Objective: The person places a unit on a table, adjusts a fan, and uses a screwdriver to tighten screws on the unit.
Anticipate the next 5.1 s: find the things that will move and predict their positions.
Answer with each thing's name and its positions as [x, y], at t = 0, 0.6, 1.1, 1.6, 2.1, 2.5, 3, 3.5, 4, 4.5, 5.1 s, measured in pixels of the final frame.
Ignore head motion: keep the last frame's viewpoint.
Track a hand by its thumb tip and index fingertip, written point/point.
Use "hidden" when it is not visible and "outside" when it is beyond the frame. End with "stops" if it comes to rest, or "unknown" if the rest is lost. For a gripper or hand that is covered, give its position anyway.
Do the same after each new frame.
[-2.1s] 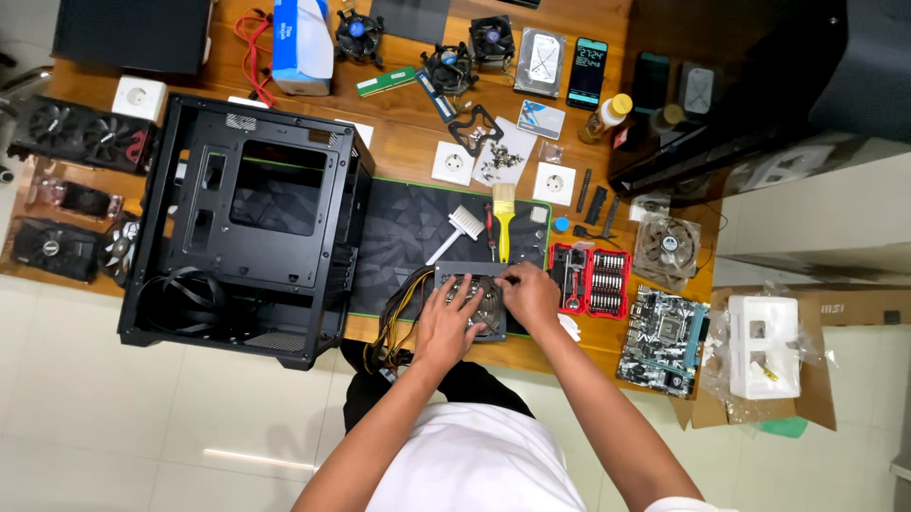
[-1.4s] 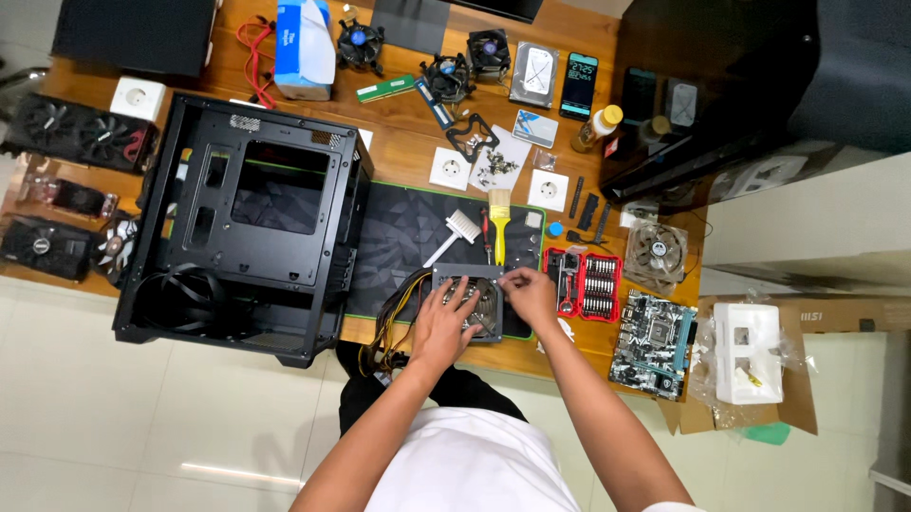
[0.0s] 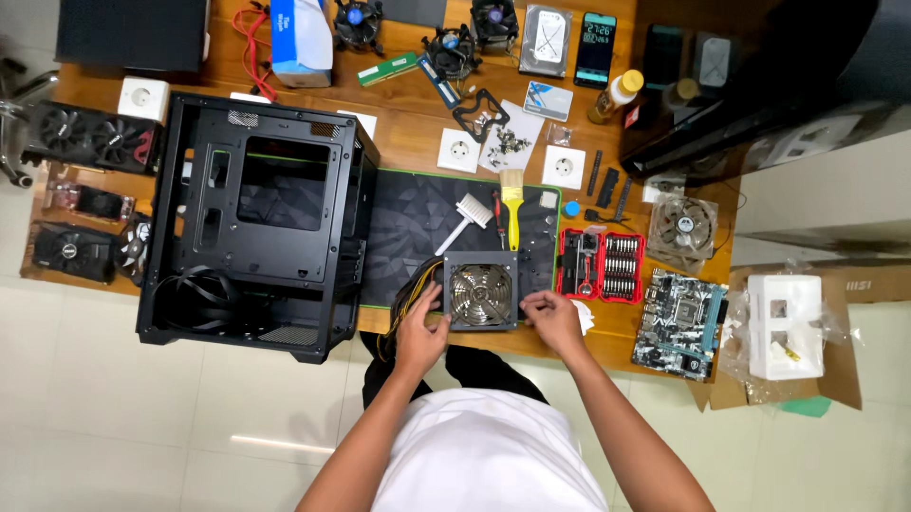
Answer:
red and black screwdriver: [498, 218] [498, 218] [498, 218] [498, 218] [498, 218] [499, 212] [534, 257] [509, 316] [494, 323] [490, 310] [474, 333]
right hand: [525, 308]/[524, 302] [501, 331]/[496, 325] [500, 335]/[495, 329] [529, 322]/[522, 313] [522, 253]/[519, 253] [497, 228]/[506, 226] [528, 265]/[534, 265] [496, 326]/[497, 312] [486, 330]/[484, 320] [483, 320]/[480, 309] [471, 337]/[468, 329]

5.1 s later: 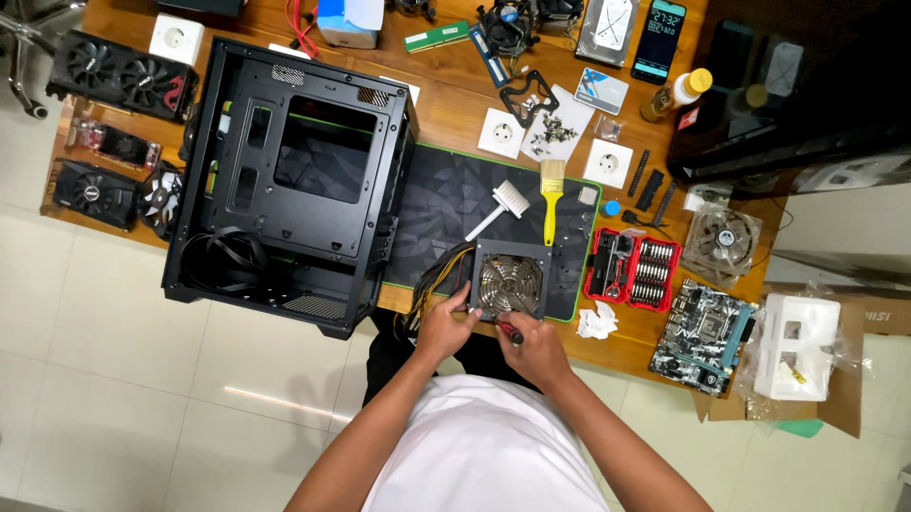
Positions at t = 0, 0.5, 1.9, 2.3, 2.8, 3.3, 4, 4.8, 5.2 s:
red and black screwdriver: [507, 329] [509, 329] [580, 277] [572, 272] [560, 264] [563, 264] [566, 260] [519, 258] [498, 254]
left hand: [478, 314]/[469, 282] [480, 324]/[470, 283] [517, 307]/[531, 283] [514, 309]/[528, 283] [516, 307]/[529, 281] [541, 266]/[554, 251] [476, 272]/[478, 244] [474, 279]/[472, 259] [473, 279]/[471, 258]
right hand: [497, 329]/[496, 321] [499, 328]/[498, 321] [557, 276]/[560, 267] [553, 271]/[555, 264] [545, 262]/[554, 272] [548, 266]/[571, 270] [554, 268]/[567, 263] [516, 268]/[516, 256] [505, 266]/[505, 261]

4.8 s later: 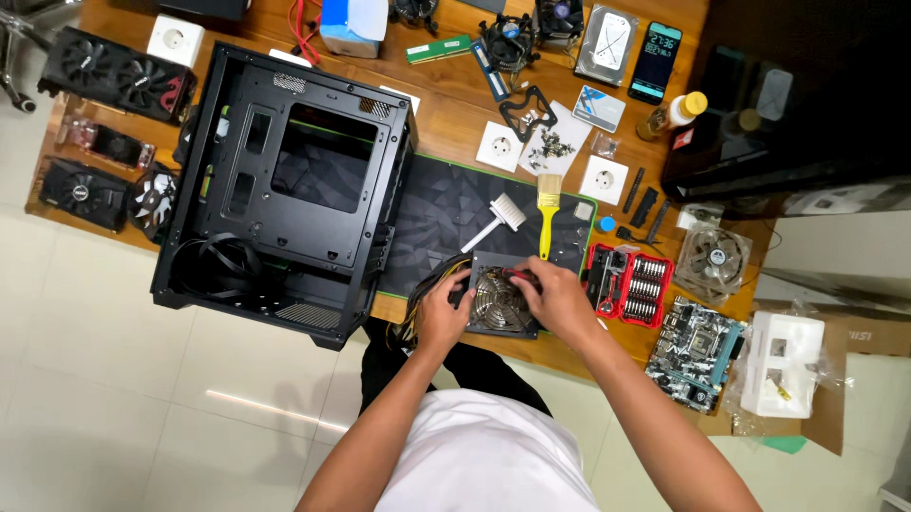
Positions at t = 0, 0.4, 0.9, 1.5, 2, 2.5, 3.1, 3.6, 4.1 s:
red and black screwdriver: [518, 276] [500, 272] [503, 270] [505, 277] [555, 279] [556, 322] [555, 324] stops
right hand: [514, 284]/[514, 272] [502, 282]/[502, 277] [510, 281]/[512, 284] [508, 286]/[511, 287] [556, 294]/[555, 288] [557, 333]/[555, 328] [558, 333]/[554, 333] [563, 340]/[551, 337] [561, 338]/[558, 342]

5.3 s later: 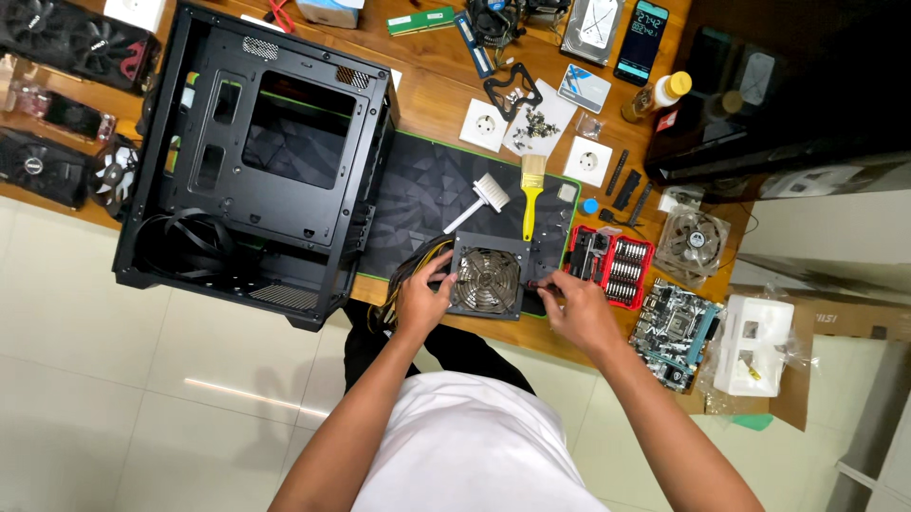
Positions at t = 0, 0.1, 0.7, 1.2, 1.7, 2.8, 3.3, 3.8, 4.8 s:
red and black screwdriver: [542, 286] [541, 286] [564, 274] [600, 262] [551, 234] [475, 309] [508, 301] stops
left hand: [451, 279]/[450, 252] [451, 279]/[449, 253] [456, 283]/[449, 257] [458, 283]/[451, 259] [455, 282]/[448, 260] [454, 318]/[455, 310] [451, 310]/[453, 306] [453, 311]/[451, 308] [457, 311]/[455, 299]
right hand: [542, 301]/[539, 293] [541, 301]/[538, 291] [565, 284]/[578, 266] [597, 251]/[594, 246] [544, 238]/[550, 234] [457, 316]/[457, 312] [488, 298]/[488, 307] [496, 309]/[493, 318] [487, 308]/[490, 306]

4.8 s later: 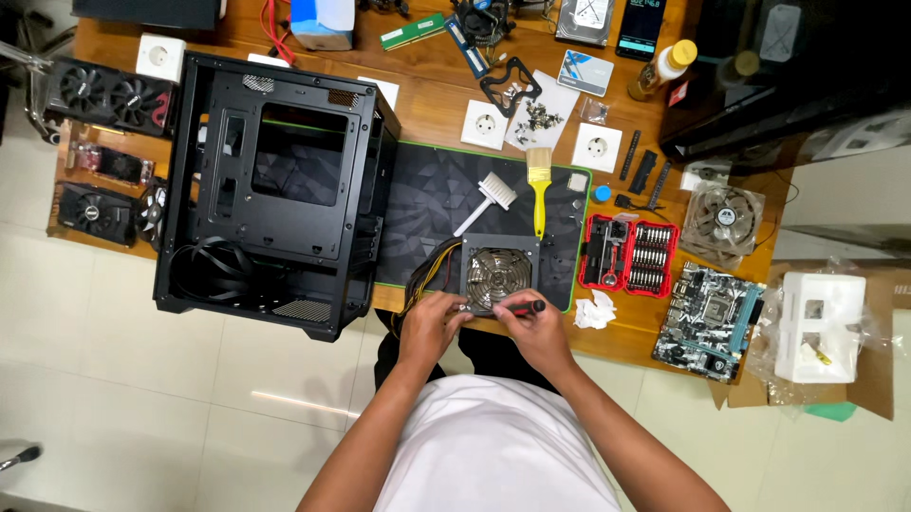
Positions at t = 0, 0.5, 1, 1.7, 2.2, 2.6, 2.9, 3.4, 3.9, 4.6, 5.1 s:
red and black screwdriver: [518, 307] [504, 306] [494, 313] [469, 315] [461, 306] stops
right hand: [497, 309]/[500, 308] [480, 309]/[483, 298] [471, 313]/[475, 307] [470, 327]/[473, 324] [462, 316]/[485, 310] [462, 321]/[478, 325] [460, 320]/[479, 306] [480, 320]/[488, 322] [480, 320]/[490, 331] [483, 325]/[492, 325] [483, 324]/[493, 321]

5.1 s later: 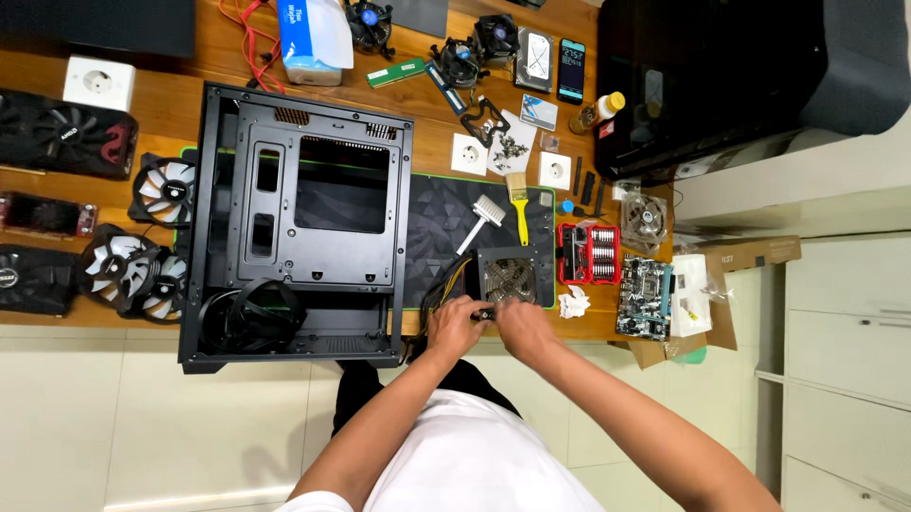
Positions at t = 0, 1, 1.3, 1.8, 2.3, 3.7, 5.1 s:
red and black screwdriver: [483, 314] [480, 313] [484, 313] [483, 313] [485, 314] [544, 263] [535, 261]
left hand: [486, 324]/[491, 308] [486, 325]/[490, 309] [486, 325]/[490, 308] [485, 325]/[490, 309] [485, 324]/[490, 308] [497, 285]/[496, 271] [496, 287]/[493, 270]
right hand: [505, 326]/[510, 323] [502, 325]/[505, 323] [504, 324]/[509, 330] [501, 322]/[509, 325] [499, 324]/[509, 326] [550, 284]/[547, 288] [543, 279]/[542, 287]

